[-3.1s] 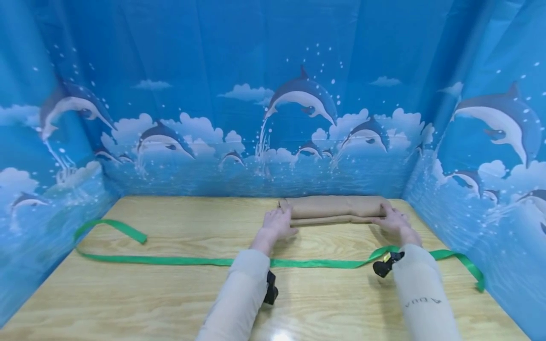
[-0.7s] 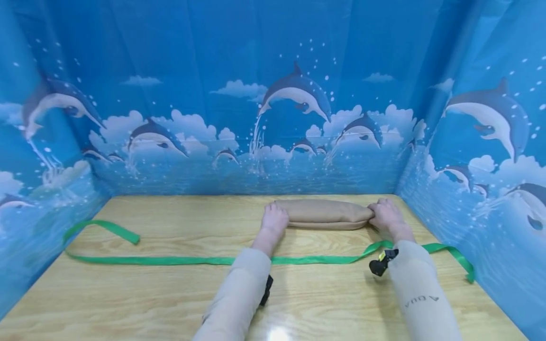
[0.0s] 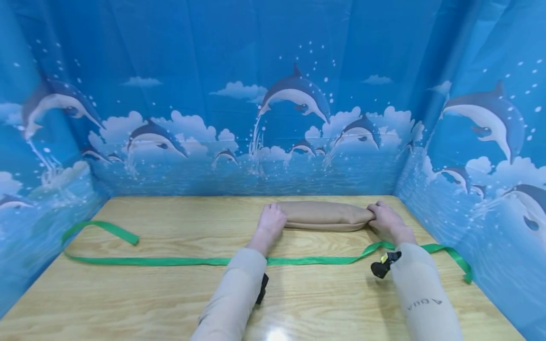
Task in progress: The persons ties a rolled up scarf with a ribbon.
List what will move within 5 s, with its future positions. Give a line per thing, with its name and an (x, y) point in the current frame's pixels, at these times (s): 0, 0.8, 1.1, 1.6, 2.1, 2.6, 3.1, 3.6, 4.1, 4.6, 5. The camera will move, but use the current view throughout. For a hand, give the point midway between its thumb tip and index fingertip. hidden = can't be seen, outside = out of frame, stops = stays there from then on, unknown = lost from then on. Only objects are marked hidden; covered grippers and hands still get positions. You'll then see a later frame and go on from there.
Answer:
rolled tan scarf: (324, 215) (324, 216) (325, 215) (326, 215) (324, 211) (320, 205) (313, 206) (308, 207) (303, 209) (297, 212) (292, 216)
left hand: (277, 221) (287, 216) (284, 216) (279, 213) (277, 208) (268, 200) (260, 202) (252, 203) (244, 203) (239, 204) (232, 206)
right hand: (368, 217) (369, 217) (370, 216) (371, 214) (371, 209) (369, 203) (363, 203) (359, 204) (357, 207) (351, 212) (345, 218)

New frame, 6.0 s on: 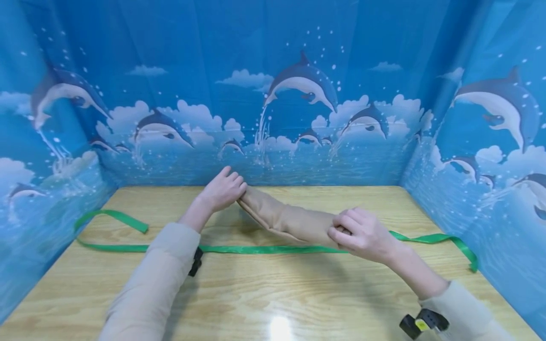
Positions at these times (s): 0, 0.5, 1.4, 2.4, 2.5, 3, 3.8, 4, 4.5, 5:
rolled tan scarf: (289, 221) (285, 229) (277, 242) (270, 247) (269, 248) (268, 249) stops
left hand: (238, 188) (241, 187) (249, 189) (261, 190) (263, 191) (259, 194) (256, 200) (257, 200) (250, 203) (248, 206)
right hand: (331, 229) (322, 240) (301, 266) (261, 290) (259, 292) (253, 298) (259, 314) (257, 315) (256, 323) (254, 325)

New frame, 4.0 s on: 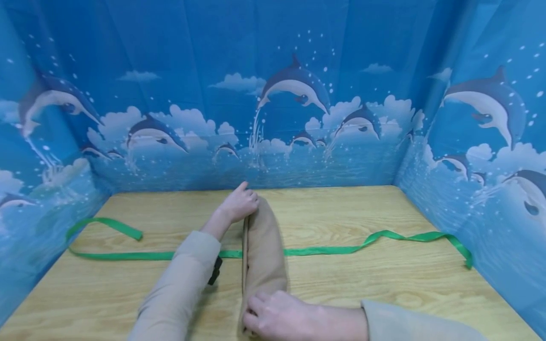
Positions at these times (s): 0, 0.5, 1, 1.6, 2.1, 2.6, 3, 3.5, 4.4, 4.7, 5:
left hand: (252, 203) (245, 206) (244, 210) (236, 217) (224, 223) (202, 229) (201, 237) (195, 253) (188, 260) stops
right hand: (254, 319) (253, 328) (251, 330) outside (265, 333) (300, 273) (321, 255) (341, 252) (359, 250) (359, 248) (361, 246)

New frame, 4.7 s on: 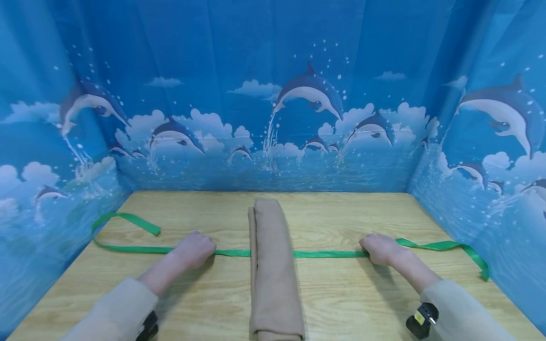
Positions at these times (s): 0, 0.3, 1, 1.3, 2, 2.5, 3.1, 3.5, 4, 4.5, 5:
left hand: (202, 255) (204, 253) (194, 243) (192, 243) (204, 229) (210, 214) (216, 209) (220, 209) (227, 203) (235, 202) (243, 206)
right hand: (370, 252) (372, 251) (374, 243) (373, 241) (362, 225) (359, 215) (354, 211) (344, 212) (337, 204) (325, 207) (308, 211)

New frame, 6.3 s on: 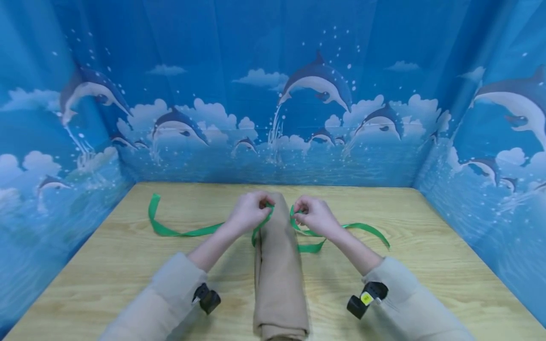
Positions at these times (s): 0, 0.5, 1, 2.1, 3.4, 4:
left hand: (271, 208) (277, 207) (281, 205) (287, 201) stops
right hand: (294, 216) (292, 215) (288, 214) (284, 205) (288, 205) (289, 204)

